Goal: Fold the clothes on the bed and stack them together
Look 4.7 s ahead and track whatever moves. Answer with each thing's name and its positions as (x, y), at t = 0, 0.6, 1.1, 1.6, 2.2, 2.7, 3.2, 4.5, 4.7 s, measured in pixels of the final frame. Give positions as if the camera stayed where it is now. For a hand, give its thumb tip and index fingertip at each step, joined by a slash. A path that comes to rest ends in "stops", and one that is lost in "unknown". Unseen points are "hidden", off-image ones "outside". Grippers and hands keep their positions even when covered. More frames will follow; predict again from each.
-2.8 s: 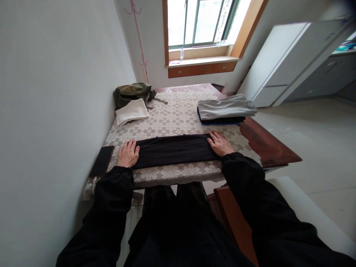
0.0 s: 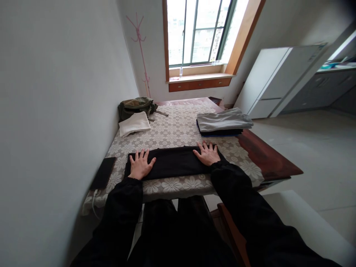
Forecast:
left hand: (154, 159)/(148, 150) (155, 163)/(148, 152) (162, 167)/(156, 155) (174, 161)/(171, 149) (174, 161)/(172, 151) (174, 161)/(172, 151) (174, 162)/(172, 151) (145, 162)/(144, 153) (144, 161)/(141, 153)
right hand: (194, 151)/(198, 143) (192, 160)/(194, 147) (189, 165)/(188, 152) (177, 163)/(173, 151) (177, 160)/(174, 150) (177, 160)/(174, 150) (177, 160)/(174, 150) (200, 156)/(199, 146) (201, 155)/(201, 146)

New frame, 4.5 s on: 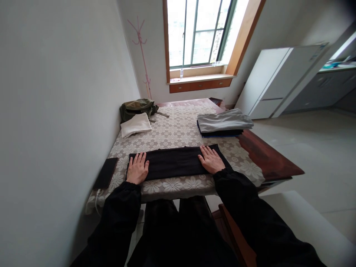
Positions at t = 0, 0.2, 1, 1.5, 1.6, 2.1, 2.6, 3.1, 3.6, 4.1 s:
black folded garment: (176, 162) (176, 162) (176, 162) (176, 162) (176, 162) (176, 162) (176, 162) (169, 164) stops
left hand: (147, 162)/(146, 154) (146, 161)/(143, 154) (163, 163)/(163, 153) (141, 169)/(133, 161) (138, 172)/(129, 163) (135, 167)/(129, 165) (137, 163)/(138, 157) (129, 167)/(126, 157) (113, 168)/(117, 162) (128, 162)/(129, 159)
right hand: (201, 157)/(201, 147) (202, 156)/(202, 147) (183, 160)/(181, 151) (202, 159)/(201, 151) (201, 167)/(196, 159) (171, 240)/(164, 237) (177, 225)/(171, 223) (174, 224)/(168, 225) (181, 152)/(173, 147) (182, 153)/(174, 149)

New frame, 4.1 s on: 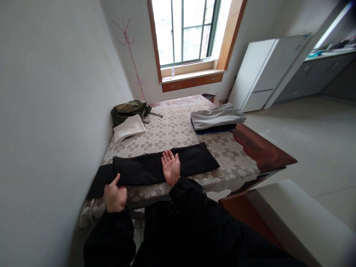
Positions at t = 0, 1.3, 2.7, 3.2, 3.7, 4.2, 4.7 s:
black folded garment: (161, 166) (177, 157) (188, 159) stops
left hand: (121, 168)/(123, 164) (184, 183)/(177, 169) (195, 194)/(187, 176) (188, 198)/(182, 180) (182, 167)/(182, 157) (183, 163)/(183, 155) (183, 162)/(183, 151)
right hand: (177, 153)/(168, 150) (181, 151)/(181, 147) (204, 154)/(204, 149) (207, 152)/(207, 148) (204, 152)/(205, 144) (205, 150)/(202, 142) (187, 156)/(180, 150)

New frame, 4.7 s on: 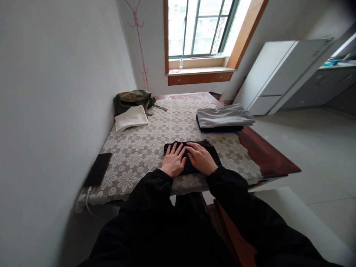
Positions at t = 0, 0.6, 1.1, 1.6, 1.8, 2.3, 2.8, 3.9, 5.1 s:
left hand: (185, 159)/(186, 148) (181, 156)/(182, 146) (171, 157)/(172, 147) (190, 153)/(189, 143) (187, 153)/(186, 143) (176, 166)/(180, 155) (177, 167)/(179, 155) (185, 171)/(180, 168) (169, 173)/(174, 175)
right hand: (190, 154)/(184, 146) (196, 154)/(195, 144) (203, 153)/(201, 143) (203, 153)/(200, 143) (203, 153)/(201, 143) (198, 154)/(196, 141) (182, 170)/(181, 154) (185, 169)/(182, 155) (201, 163)/(196, 151)

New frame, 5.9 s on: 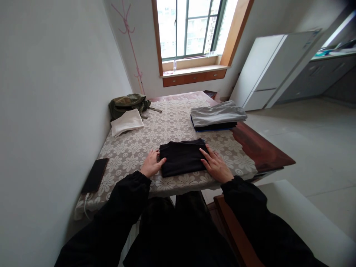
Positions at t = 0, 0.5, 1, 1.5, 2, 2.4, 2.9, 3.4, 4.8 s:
black folded garment: (184, 157) (184, 157) (184, 157) (185, 155) (177, 151) (176, 131) (175, 132) (176, 132) (189, 135)
left hand: (166, 159)/(162, 156) (169, 154)/(165, 142) (173, 163)/(175, 158) (167, 160)/(168, 144) (163, 162)/(165, 143) (161, 152)/(157, 138) (160, 150)/(161, 144) (159, 150)/(161, 145) (196, 148)/(193, 129)
right hand: (202, 160)/(199, 148) (204, 160)/(201, 148) (160, 207)/(156, 188) (203, 168)/(200, 166) unknown

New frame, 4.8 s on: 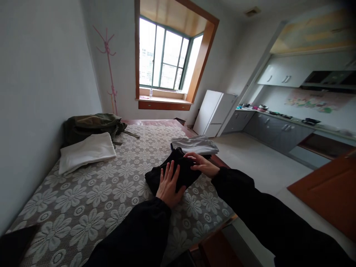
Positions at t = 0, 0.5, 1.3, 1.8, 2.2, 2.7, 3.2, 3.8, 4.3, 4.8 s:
black folded garment: (175, 172) (169, 171) (169, 168) (181, 127) (185, 143) (189, 145) stops
left hand: (183, 188)/(179, 165) (175, 192)/(177, 166) (179, 188)/(180, 168) (181, 195)/(180, 182) stops
right hand: (191, 170)/(186, 158) (186, 167)/(183, 165) (186, 158)/(180, 154) (192, 120)/(193, 114) (197, 136)/(199, 131) (203, 142)/(203, 138) (203, 143)/(204, 139) (203, 146)/(203, 142) (183, 138)/(182, 132) (173, 144)/(174, 137)

